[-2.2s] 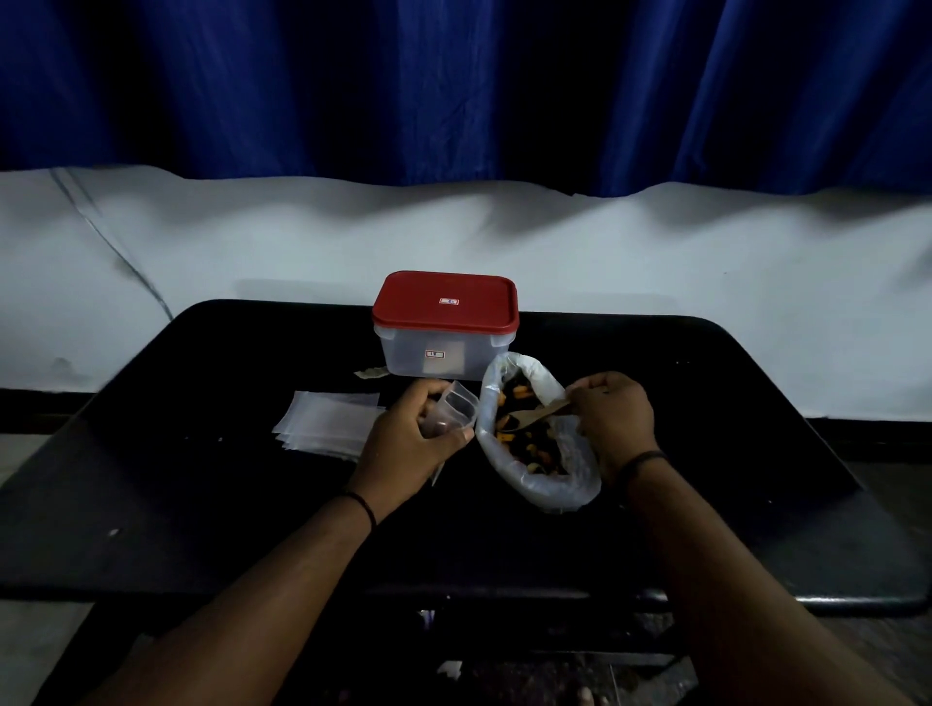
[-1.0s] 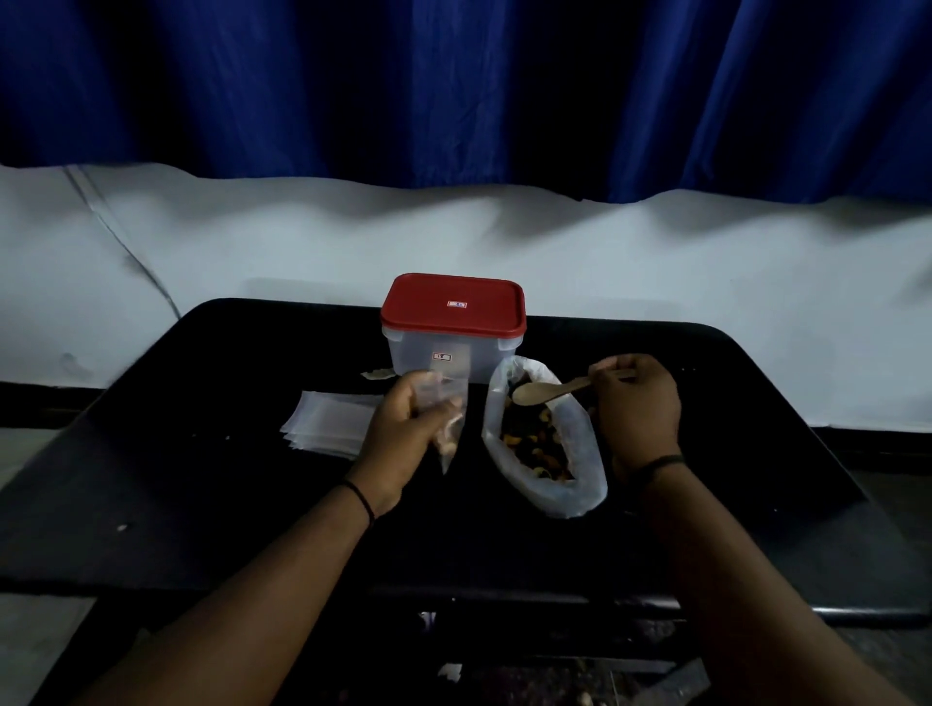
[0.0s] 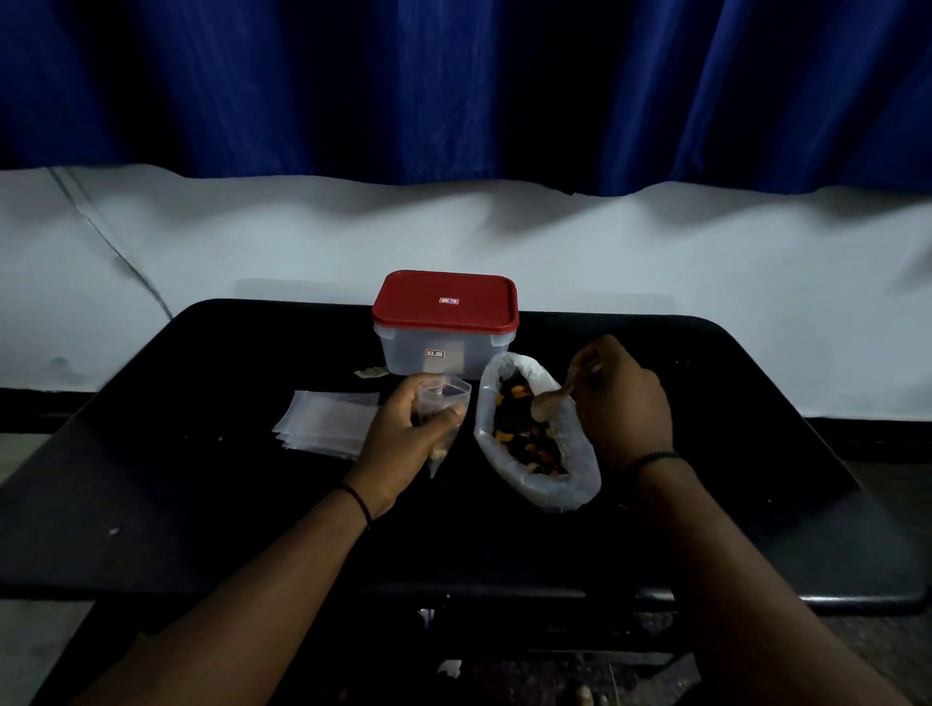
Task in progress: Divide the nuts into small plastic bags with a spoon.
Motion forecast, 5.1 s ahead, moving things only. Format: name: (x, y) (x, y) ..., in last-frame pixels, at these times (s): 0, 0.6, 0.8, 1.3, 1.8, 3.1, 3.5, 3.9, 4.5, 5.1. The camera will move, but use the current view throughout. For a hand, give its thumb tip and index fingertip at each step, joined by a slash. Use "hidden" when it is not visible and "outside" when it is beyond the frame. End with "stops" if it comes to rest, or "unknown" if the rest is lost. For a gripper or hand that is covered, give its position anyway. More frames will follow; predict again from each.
wooden spoon: (564, 393) (545, 411) (541, 410) (539, 409) (541, 367) (548, 412) (581, 420) stops
left hand: (461, 401)/(453, 377) (461, 406)/(454, 379) (461, 406)/(455, 378) (462, 408)/(454, 380) (468, 418)/(457, 382) (470, 416)/(459, 397) (465, 408)/(453, 395) (459, 418)/(456, 394) (426, 403)/(437, 398) (402, 386)/(410, 394)
right hand: (585, 371)/(575, 367) (568, 393)/(559, 396) (562, 391)/(555, 397) (561, 391)/(555, 396) (570, 351)/(564, 351) (567, 382)/(569, 391) (457, 401)/(464, 425) (494, 398)/(493, 419) (479, 410)/(467, 403) (454, 399)/(456, 424)

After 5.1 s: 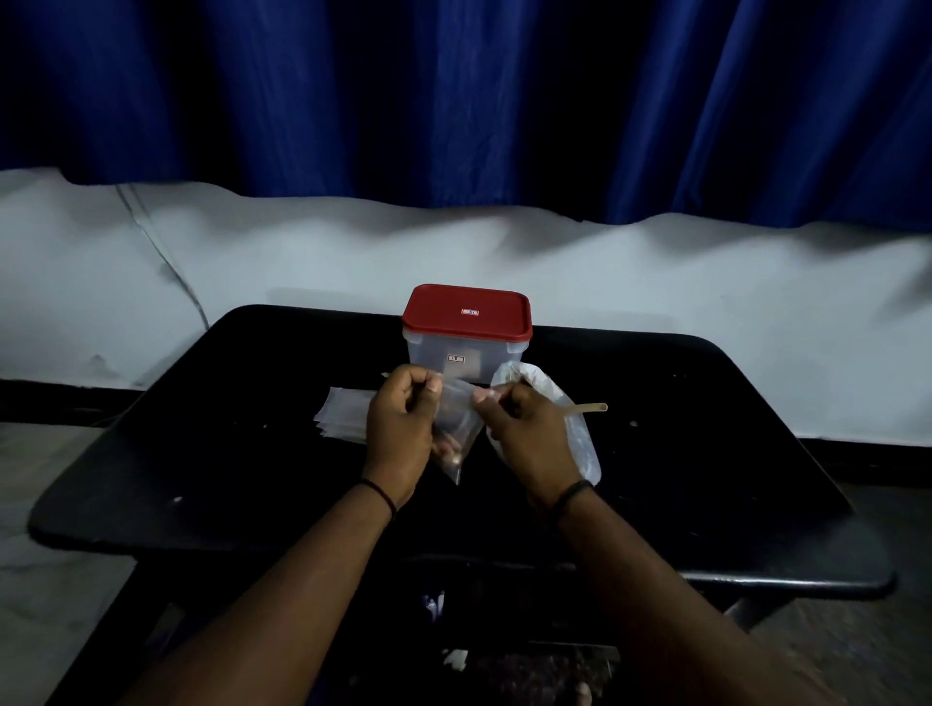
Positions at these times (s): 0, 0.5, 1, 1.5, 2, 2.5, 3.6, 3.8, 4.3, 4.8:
small clear zip bag: (456, 422) (456, 476) (466, 443) (470, 431) (491, 423) (511, 410) (523, 432) (520, 431) (482, 420) (258, 469)
left hand: (432, 381)/(440, 388) (459, 421)/(464, 431) (460, 409)/(464, 417) (449, 393)/(452, 405) (457, 382)/(459, 392) (484, 409)/(482, 427) (484, 413)/(489, 429) (486, 406)/(488, 411) (444, 386)/(449, 392) (335, 404)/(338, 413)
right hand: (477, 393)/(478, 415) (491, 421)/(484, 436) (479, 413)/(479, 428) (483, 408)/(484, 423) (502, 394)/(497, 403) (530, 384)/(524, 397) (516, 393)/(514, 405) (499, 403)/(498, 411) (495, 393)/(494, 409) (377, 410)/(376, 427)

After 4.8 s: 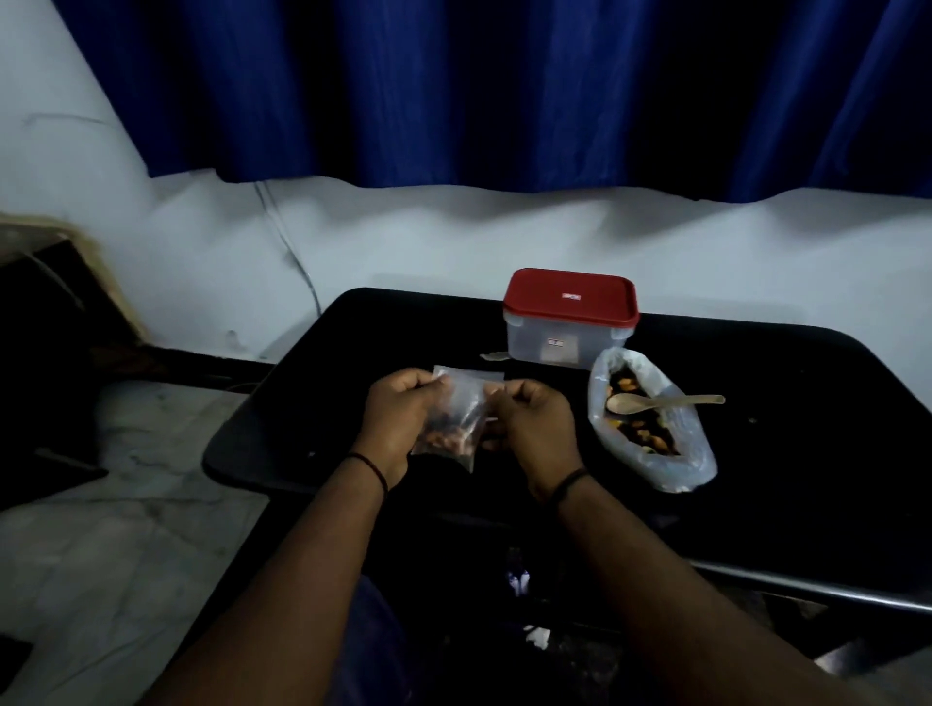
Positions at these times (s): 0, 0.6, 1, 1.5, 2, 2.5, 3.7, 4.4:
small clear zip bag: (456, 416) (391, 430) (399, 431) stops
small clear zip bag: hidden (463, 390) (463, 390) (471, 397) (520, 362) (557, 392) (559, 385) (563, 399)
left hand: (447, 380)/(451, 389) (395, 402)/(380, 411) (414, 382)/(401, 377) (438, 376)/(424, 373) (481, 352)/(485, 356) (547, 388)/(541, 396) (539, 395)/(531, 412) (561, 406)/(546, 424)
right hand: (485, 388)/(485, 404) (483, 415)/(488, 390) (483, 416)/(490, 418) (495, 411)/(499, 417) (562, 372)/(562, 371) (581, 358)/(579, 392) (578, 384)/(597, 387) (585, 400)/(597, 415)

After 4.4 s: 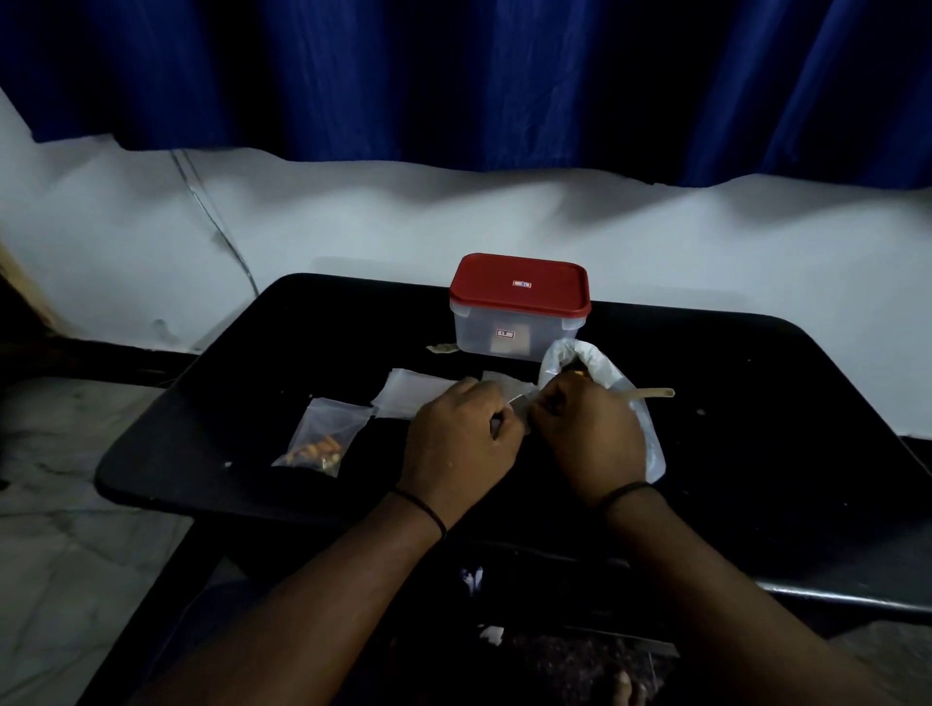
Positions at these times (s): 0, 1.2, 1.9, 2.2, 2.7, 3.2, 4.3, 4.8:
wooden spoon: (641, 393) (641, 393) (641, 393) (641, 393) (641, 393) (608, 397) (611, 381) (613, 414)
small clear zip bag: (510, 396) (507, 409) (509, 404) (511, 410) (514, 415) (508, 400) (539, 425) (541, 430)
left hand: (505, 405)/(490, 425) (516, 431)/(509, 378) (522, 451)/(495, 384) (528, 429)/(513, 381) (542, 429)/(529, 393) (537, 414)/(518, 369) (567, 432)/(559, 408) (568, 432)/(567, 419)
right hand: (533, 397)/(545, 413) (507, 388)/(517, 412) (518, 382)/(526, 417) (523, 377)/(509, 427) (547, 362)/(512, 404) (631, 352)/(635, 378) (623, 370)/(628, 365) (619, 381)/(614, 374)

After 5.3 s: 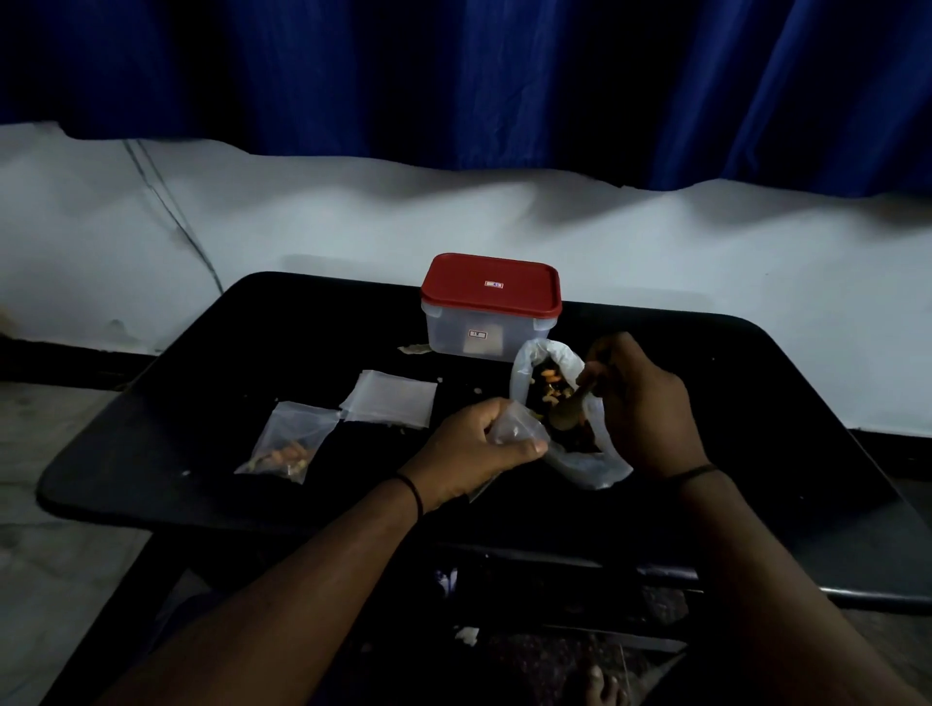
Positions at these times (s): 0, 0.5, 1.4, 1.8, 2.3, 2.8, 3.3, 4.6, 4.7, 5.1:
wooden spoon: (580, 396) (595, 376) (609, 379) (545, 378) (598, 385) (589, 394) (579, 400) (595, 378) (598, 381) (574, 385)
small clear zip bag: (514, 432) (511, 433) (499, 421) (492, 413) (494, 418) stops
left hand: (540, 441)/(540, 422) (535, 440)/(535, 419) (528, 430)/(514, 408) (524, 419)/(512, 386) (519, 422)/(508, 386) (523, 431)/(514, 395) (525, 435)/(520, 402) (518, 425)/(510, 391) (521, 428)/(511, 392) (520, 431)/(513, 397)
right hand: (596, 367)/(595, 363) (613, 360)/(613, 354) (647, 361)/(641, 367) (564, 349)/(560, 358) (644, 372)/(634, 373) (618, 364)/(615, 371) (604, 372)/(598, 385) (634, 353)/(624, 357) (623, 356)/(615, 360) (598, 363)/(589, 368)

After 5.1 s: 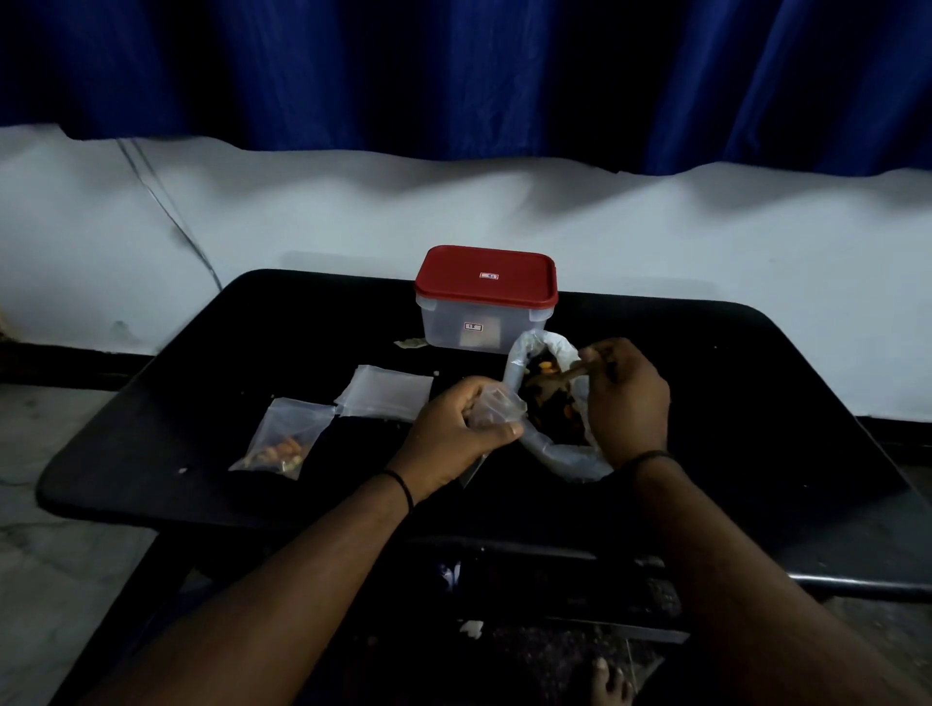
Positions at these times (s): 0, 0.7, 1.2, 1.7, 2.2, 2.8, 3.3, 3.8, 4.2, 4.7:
wooden spoon: (568, 376) (583, 376) (540, 367) (568, 395) (591, 387) (537, 375) (591, 382) (575, 400) (581, 396) (542, 369)
right hand: (594, 353)/(586, 358) (623, 358)/(611, 364) (580, 335)/(569, 335) (597, 367)/(592, 380) (633, 353)/(620, 361) (558, 344)/(546, 349) (628, 352)/(619, 357) (599, 370)/(595, 385) (619, 371)/(607, 379) (574, 340)/(563, 346)

